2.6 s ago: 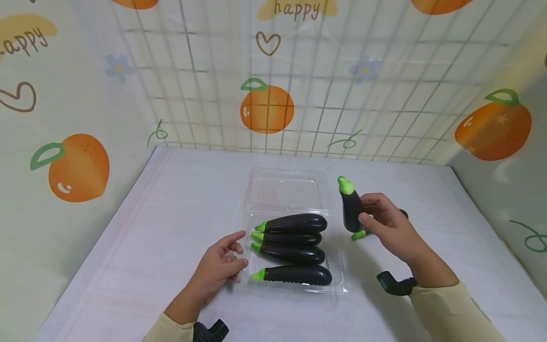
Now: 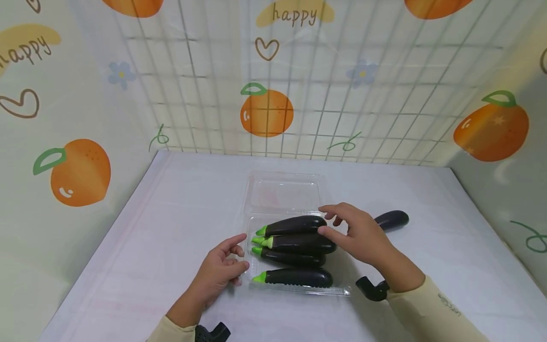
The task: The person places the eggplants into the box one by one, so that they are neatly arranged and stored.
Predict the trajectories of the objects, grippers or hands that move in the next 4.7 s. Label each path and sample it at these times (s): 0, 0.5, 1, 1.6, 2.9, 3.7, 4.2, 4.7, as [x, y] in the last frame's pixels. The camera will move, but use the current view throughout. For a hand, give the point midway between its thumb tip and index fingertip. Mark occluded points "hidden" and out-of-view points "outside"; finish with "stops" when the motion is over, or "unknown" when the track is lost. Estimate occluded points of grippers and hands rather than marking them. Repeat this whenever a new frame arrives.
right hand: [335, 218] [350, 207] [362, 204] [380, 207] [394, 214] [391, 214] stops

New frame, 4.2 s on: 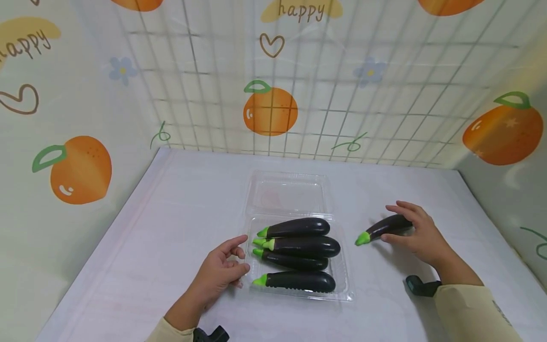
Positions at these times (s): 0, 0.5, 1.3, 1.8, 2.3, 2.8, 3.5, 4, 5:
dark purple eggplant with green stem: [386, 225] [387, 225] [387, 225] [386, 218] [388, 215] [387, 213] [379, 209] [367, 208] [348, 212]
right hand: [395, 220] [395, 219] [398, 221] [402, 214] [405, 213] [404, 211] [397, 208] [385, 209] [369, 213]

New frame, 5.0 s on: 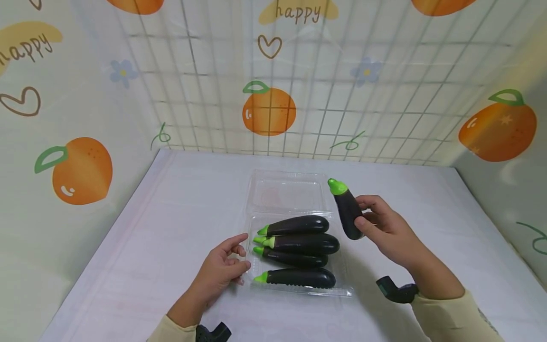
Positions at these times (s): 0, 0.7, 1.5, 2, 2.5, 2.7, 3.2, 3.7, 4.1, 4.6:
dark purple eggplant with green stem: [347, 209] [328, 226] [321, 231] [309, 244] [302, 256] [300, 256] [297, 263] stops
right hand: [367, 210] [350, 227] [344, 233] [335, 246] [327, 257] [326, 259] [334, 249] [355, 227] [356, 210] [352, 205]

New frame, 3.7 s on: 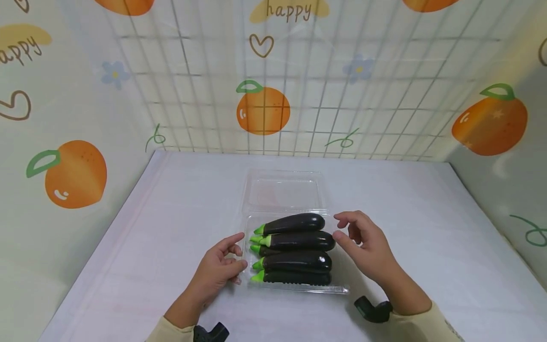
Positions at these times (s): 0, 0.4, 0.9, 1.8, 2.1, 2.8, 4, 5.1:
right hand: [349, 224] [351, 208] [347, 202] [341, 203] [343, 203] [343, 210] [352, 221] [356, 230]

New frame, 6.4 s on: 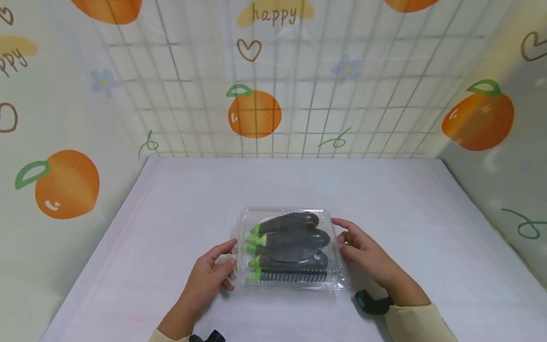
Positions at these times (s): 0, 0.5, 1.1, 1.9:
dark purple eggplant with green stem: [289, 261] [285, 258] [282, 253] [282, 251]
clear plastic clamshell box: [290, 249] [286, 247] [281, 241] [281, 239]
right hand: [350, 231] [347, 240] [344, 241] [343, 244]

